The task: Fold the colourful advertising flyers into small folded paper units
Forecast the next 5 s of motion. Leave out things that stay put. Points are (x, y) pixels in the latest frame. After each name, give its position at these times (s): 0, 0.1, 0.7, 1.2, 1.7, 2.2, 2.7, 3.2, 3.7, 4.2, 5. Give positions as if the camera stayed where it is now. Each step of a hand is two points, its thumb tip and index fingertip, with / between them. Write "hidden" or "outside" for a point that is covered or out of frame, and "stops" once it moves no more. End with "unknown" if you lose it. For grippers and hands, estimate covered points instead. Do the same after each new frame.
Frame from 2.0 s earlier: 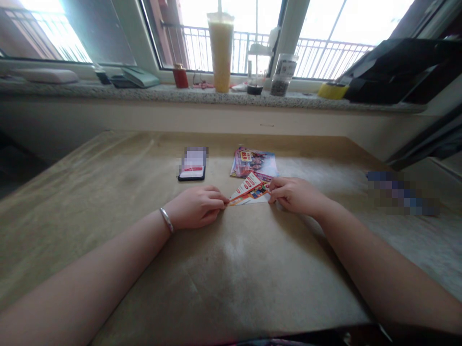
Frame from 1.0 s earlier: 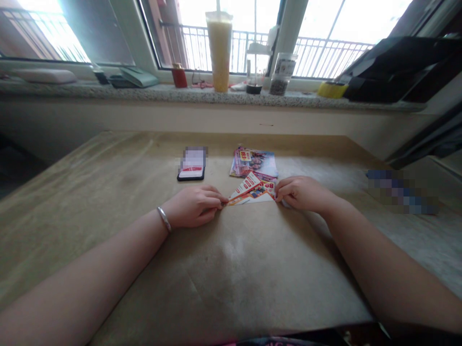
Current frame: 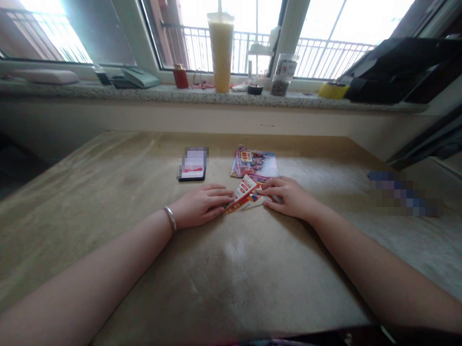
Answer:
colourful folded advertising flyer: (248, 194) (246, 195) (243, 198) (245, 199) (244, 199) (243, 199) (242, 198) (239, 199) (238, 197) (238, 190) (237, 187)
left hand: (223, 209)/(237, 201) (223, 210)/(236, 202) (224, 216)/(240, 212) (226, 214)/(241, 211) (227, 213)/(237, 209) (230, 215)/(245, 210) (224, 200)/(234, 195) (223, 197)/(228, 194) (217, 196)/(224, 192) (215, 198)/(221, 198) (218, 193)/(220, 186)
right hand: (265, 203)/(257, 193) (263, 204)/(254, 195) (260, 195)/(250, 181) (263, 194)/(259, 196) (259, 201)/(248, 196) (254, 201)/(241, 188) (253, 202)/(243, 190) (253, 204)/(243, 200) (254, 211)/(243, 199) (261, 201)/(255, 201) (253, 197)/(255, 189)

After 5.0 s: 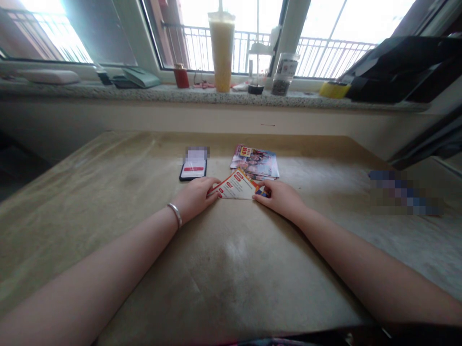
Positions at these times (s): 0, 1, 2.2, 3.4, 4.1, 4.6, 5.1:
left hand: (219, 192)/(221, 185) (216, 196)/(217, 194) (220, 199)/(231, 198) (225, 207)/(230, 206) (224, 199)/(222, 201) (225, 196)/(221, 202) (224, 197)/(218, 200)
right hand: (254, 197)/(256, 189) (263, 195)/(263, 196) (255, 208)/(250, 207) (254, 209)/(248, 211) (248, 209)/(248, 210) (248, 208)/(247, 209) (249, 205)/(245, 205)

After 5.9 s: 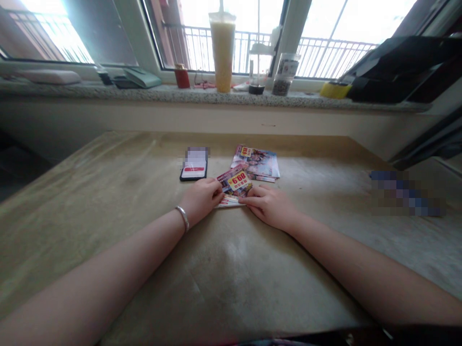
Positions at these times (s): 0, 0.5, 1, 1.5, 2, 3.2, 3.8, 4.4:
left hand: (222, 194)/(219, 197) (226, 201)/(227, 201) (226, 202)/(226, 201) (229, 202)/(230, 199) (231, 204)/(233, 200) (232, 207)/(237, 198) (236, 214)/(241, 198) (237, 216)/(242, 198)
right hand: (247, 205)/(239, 203) (251, 200)/(242, 199) (250, 199)/(240, 198) (250, 199)/(240, 198) (250, 198)/(239, 197) (253, 199)/(249, 197) (253, 199)/(249, 200) (255, 200)/(249, 203)

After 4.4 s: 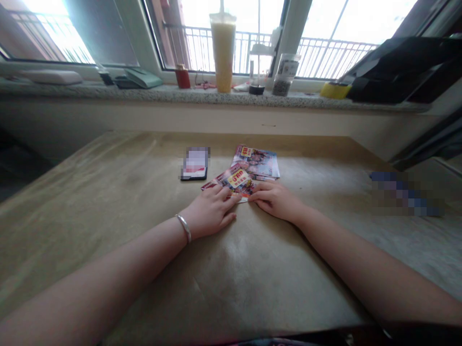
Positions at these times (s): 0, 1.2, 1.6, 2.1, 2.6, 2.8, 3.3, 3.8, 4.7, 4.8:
left hand: (237, 215)/(242, 198) (237, 215)/(242, 198) (238, 216)/(242, 198) (237, 215)/(242, 198) (237, 216)/(241, 198) (238, 216)/(242, 198) (238, 215)/(246, 201) (232, 213)/(240, 205) (218, 207)/(226, 212) (216, 208)/(224, 213)
right hand: (255, 200)/(249, 203) (270, 198)/(267, 201) (274, 197)/(271, 201) (274, 195)/(270, 198) (259, 203)/(249, 205) stops

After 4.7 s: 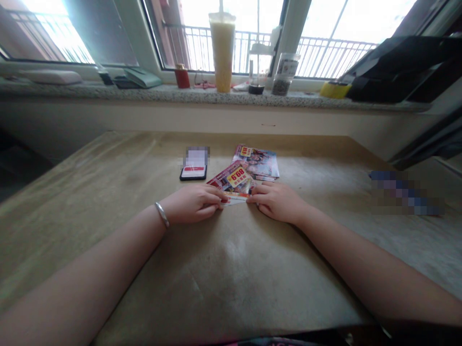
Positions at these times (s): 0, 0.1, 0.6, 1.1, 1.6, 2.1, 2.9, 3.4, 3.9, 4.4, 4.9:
colourful folded advertising flyer: (235, 184) (235, 184) (235, 184) (234, 182) (234, 184) (236, 186) (234, 185) (237, 187) (247, 198) (247, 202) (239, 204)
left hand: (217, 207)/(225, 211) (215, 208)/(223, 213) (208, 208)/(216, 215) (226, 208)/(236, 206) (221, 208)/(226, 211) (216, 206)/(221, 213) (214, 199)/(214, 211) (226, 208)/(234, 195) (225, 210)/(239, 213) (223, 204)/(234, 208) (222, 197)/(229, 193)
right hand: (258, 203)/(248, 203) (258, 203)/(248, 203) (258, 203)/(248, 203) (251, 208)/(239, 204) (257, 204)/(245, 205) (270, 201)/(258, 203) (276, 195)/(269, 202) (272, 188)/(265, 188) (261, 190)/(255, 178) (265, 190)/(261, 192) (268, 196)/(260, 201)

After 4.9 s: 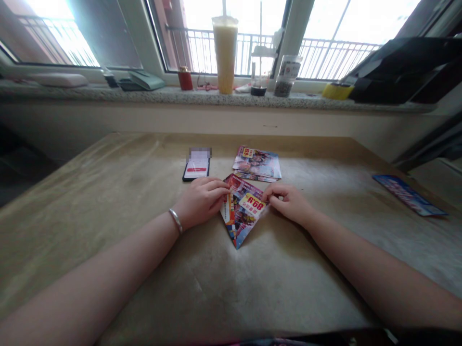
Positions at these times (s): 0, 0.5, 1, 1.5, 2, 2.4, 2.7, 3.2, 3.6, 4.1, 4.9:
colourful folded advertising flyer: (242, 206) (248, 185) (250, 190) (256, 191) (259, 192) (259, 192) (259, 193) (259, 193) (261, 192) (261, 192) (254, 192)
left hand: (225, 198)/(233, 194) (228, 203)/(237, 195) (230, 212)/(240, 200) (228, 211)/(238, 201) (229, 213)/(243, 201) (229, 216)/(243, 203) stops
right hand: (271, 198)/(262, 202) (263, 194)/(254, 187) (261, 208)/(259, 211) (268, 201)/(273, 204) (268, 194)/(270, 195) (267, 191)/(275, 195) (265, 190)/(275, 195) (265, 193)/(275, 197) (267, 193)/(277, 194) (271, 195)/(278, 198) (253, 197)/(250, 198)

